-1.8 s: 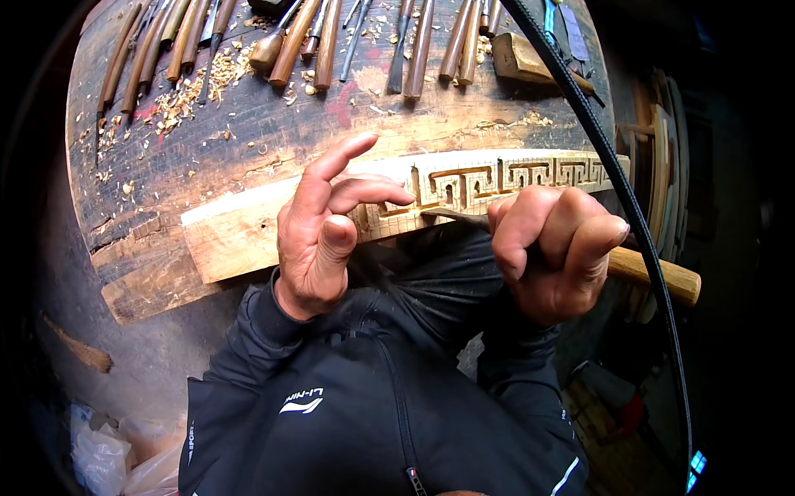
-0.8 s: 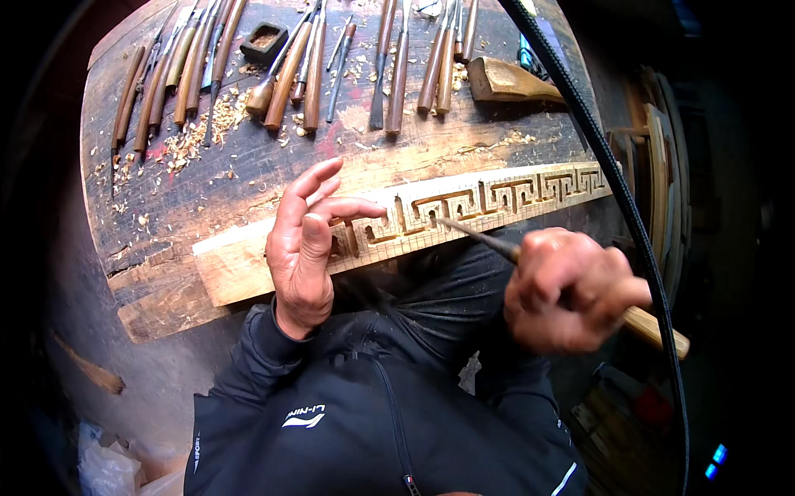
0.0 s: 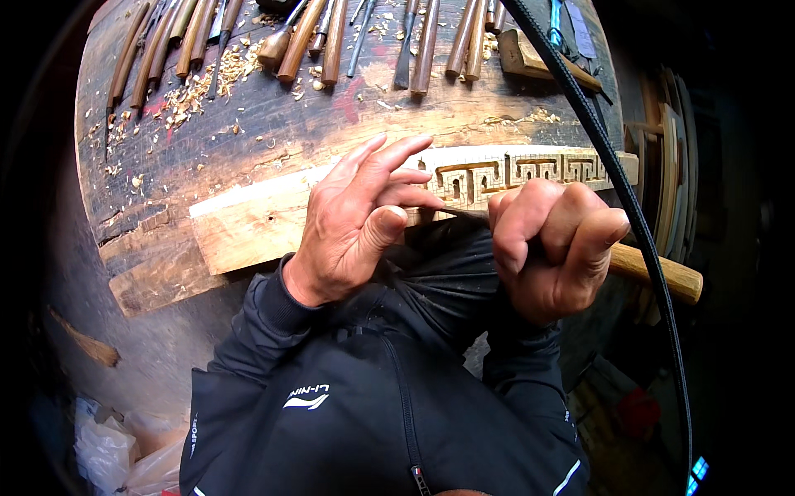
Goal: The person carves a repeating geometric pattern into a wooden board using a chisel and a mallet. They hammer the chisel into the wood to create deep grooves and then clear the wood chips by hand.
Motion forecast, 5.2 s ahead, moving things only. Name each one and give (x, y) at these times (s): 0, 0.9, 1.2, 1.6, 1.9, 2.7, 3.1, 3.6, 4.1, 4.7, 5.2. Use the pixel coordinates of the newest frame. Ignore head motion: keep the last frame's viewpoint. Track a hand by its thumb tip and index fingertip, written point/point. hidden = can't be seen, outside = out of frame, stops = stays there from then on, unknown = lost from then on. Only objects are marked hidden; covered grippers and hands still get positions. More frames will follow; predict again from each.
flat chisel with light wooden handle: (565, 246) (524, 302) (567, 255) (558, 248) (556, 249) (486, 313) (537, 264) (540, 254) (488, 294) (554, 284) (543, 272)
left hand: (401, 218)/(421, 138) (412, 214)/(411, 131) (371, 213)/(397, 128) (375, 211)/(401, 130) (378, 212)/(395, 126) (368, 199)/(389, 128) (337, 205)/(366, 122) (362, 201)/(393, 130) (389, 191)/(395, 139) (463, 284)/(484, 234) (463, 276)/(479, 224)
right hand: (613, 226)/(540, 259) (580, 316)/(503, 291) (647, 262)/(556, 272) (621, 230)/(537, 266) (626, 233)/(536, 257) (510, 340)/(469, 308) (613, 270)/(537, 280) (594, 228)/(512, 261) (505, 316)/(464, 291) (642, 353)/(571, 335) (626, 347)/(556, 326)

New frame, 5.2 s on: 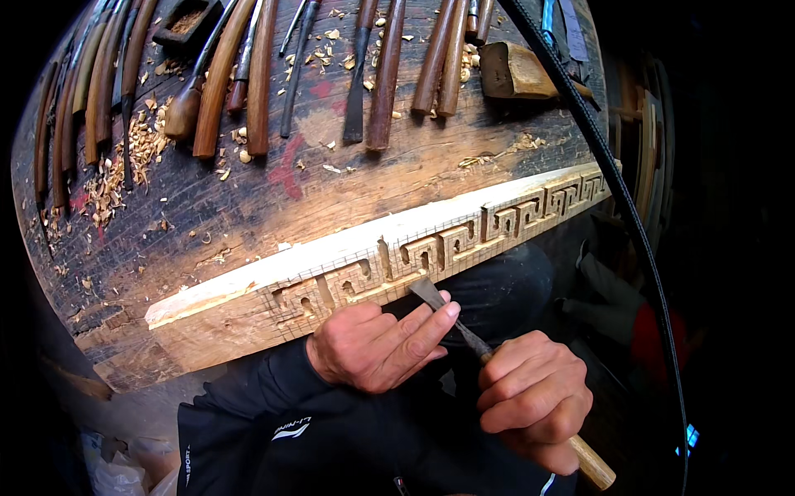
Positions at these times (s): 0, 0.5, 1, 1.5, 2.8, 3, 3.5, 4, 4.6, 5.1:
flat chisel with light wooden handle: (513, 378) (510, 374) (516, 365) (511, 384) (507, 389) (507, 386) (498, 393) (483, 443) (500, 442) (511, 423)
left hand: (433, 342)/(450, 302) (431, 339)/(446, 299) (430, 342)/(444, 291) (425, 323)/(439, 287) (430, 331)/(448, 301) (430, 330)/(449, 300) (422, 330)/(447, 306) (383, 354)/(419, 346) (410, 310)/(438, 301) (400, 309)/(431, 298)
right hand: (571, 472)/(520, 422) (570, 468)/(521, 417) (585, 454)/(516, 412) (516, 467)/(498, 401) (538, 484)/(504, 420) (543, 481)/(508, 419) (507, 493)/(507, 424) outside/(473, 457) outside/(464, 449) (501, 491)/(474, 438)

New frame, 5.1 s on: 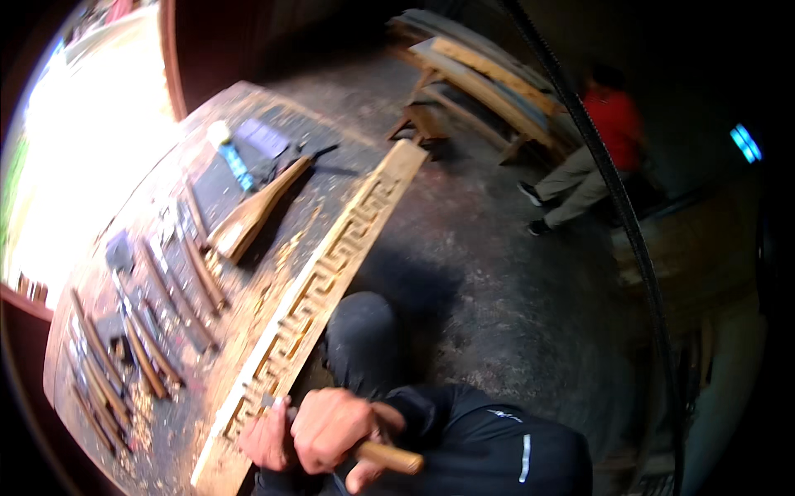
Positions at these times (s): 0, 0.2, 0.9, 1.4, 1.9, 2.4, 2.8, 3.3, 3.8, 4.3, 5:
flat chisel with light wooden handle: (339, 436) (330, 416) (317, 417) (293, 414) (295, 424) (306, 453) (296, 448) (283, 446) (260, 439) (293, 455) (283, 453)
left hand: (286, 410)/(279, 393) (306, 416)/(293, 393) (313, 412)/(299, 388) (306, 405)/(283, 382) (312, 414)/(290, 390) (297, 428)/(277, 414) (294, 430)/(277, 410) (293, 429)/(272, 410) (289, 424)/(270, 406) (295, 435)/(278, 416) (295, 433)/(275, 416)
right hand: (360, 495)/(343, 461) (394, 459)/(364, 439) (359, 468)/(359, 443) (318, 467)/(331, 436) (307, 480)/(335, 446) outside/(347, 470) outside/(336, 466) outside/(320, 465) (252, 464)/(294, 453) outside/(330, 472) outside/(320, 473)

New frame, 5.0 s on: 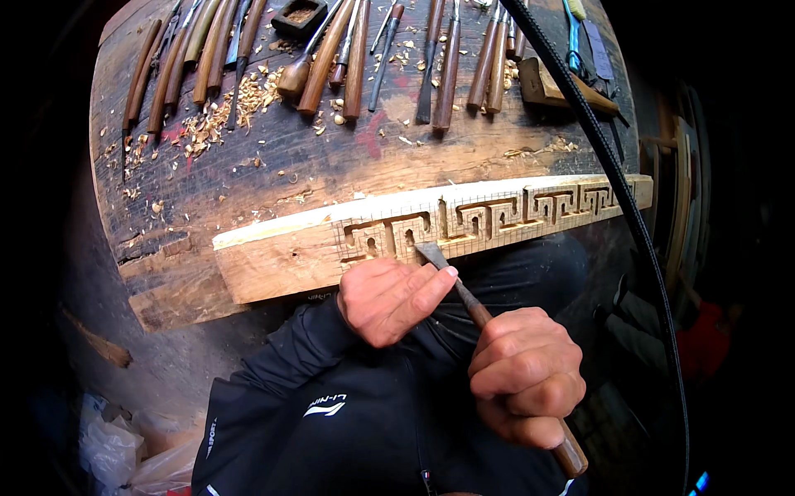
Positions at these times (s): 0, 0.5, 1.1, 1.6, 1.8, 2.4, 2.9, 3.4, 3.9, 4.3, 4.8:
flat chisel with light wooden handle: (507, 352) (510, 341) (493, 391) (456, 383) (444, 376) (433, 372) (418, 368) (427, 389) (412, 387) (406, 386) (402, 380)
left hand: (426, 293)/(451, 269) (427, 286)/(450, 261) (429, 324)/(450, 304) (396, 309)/(403, 293) (390, 305)/(396, 287) (384, 300)/(389, 281) (385, 292)/(382, 271) (390, 310)/(391, 292) (388, 305)/(383, 289) (388, 304)/(381, 285) (381, 302)/(381, 285)
right hand: (550, 460)/(507, 397) (560, 446)/(509, 381) outside/(498, 436) outside/(469, 430) outside/(460, 427) outside/(455, 422) (419, 495)/(426, 410) outside/(431, 431) outside/(412, 436) outside/(408, 435) outside/(403, 437)

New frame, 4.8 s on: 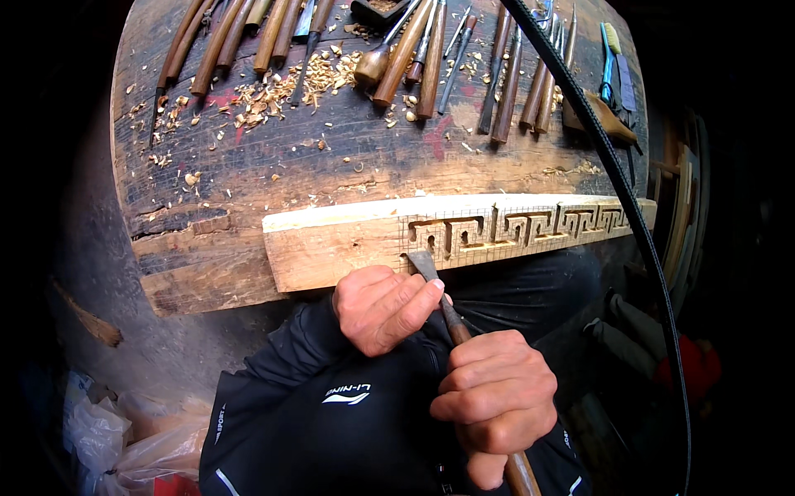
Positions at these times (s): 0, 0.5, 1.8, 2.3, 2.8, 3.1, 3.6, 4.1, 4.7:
flat chisel with light wooden handle: (478, 370) (500, 354) (562, 340) (543, 342) (543, 343) (533, 361) (481, 382) (560, 335) (556, 325)
left hand: (428, 298)/(442, 282) (428, 291)/(440, 267) (376, 320)/(422, 229) (384, 330)/(424, 230) (381, 329)/(424, 229) (379, 328)/(418, 224) (379, 320)/(415, 223) (365, 324)/(393, 198) (396, 314)/(416, 200)
right hand: outside/(471, 422) (515, 460)/(488, 395) (641, 367)/(549, 346) (616, 402)/(531, 334) (616, 401)/(533, 337) (577, 433)/(528, 345) (440, 414)/(458, 361) (645, 372)/(561, 345) (623, 355)/(545, 324)

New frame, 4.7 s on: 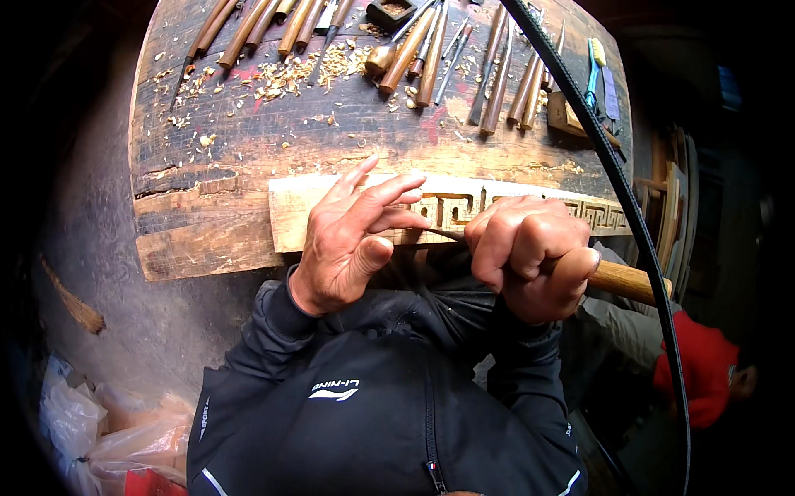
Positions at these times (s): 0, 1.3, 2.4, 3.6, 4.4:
flat chisel with light wooden handle: (547, 260) (558, 257) (503, 291) (530, 262) (508, 282)
left hand: (394, 255)/(413, 169) (297, 262)/(318, 171) (318, 244)/(342, 166) (325, 241)/(341, 164) (321, 235)/(343, 165)
right hand: (614, 266)/(535, 274) (639, 269)/(557, 286) (484, 299)/(481, 303) (587, 264)/(529, 283) (475, 274)/(468, 295)

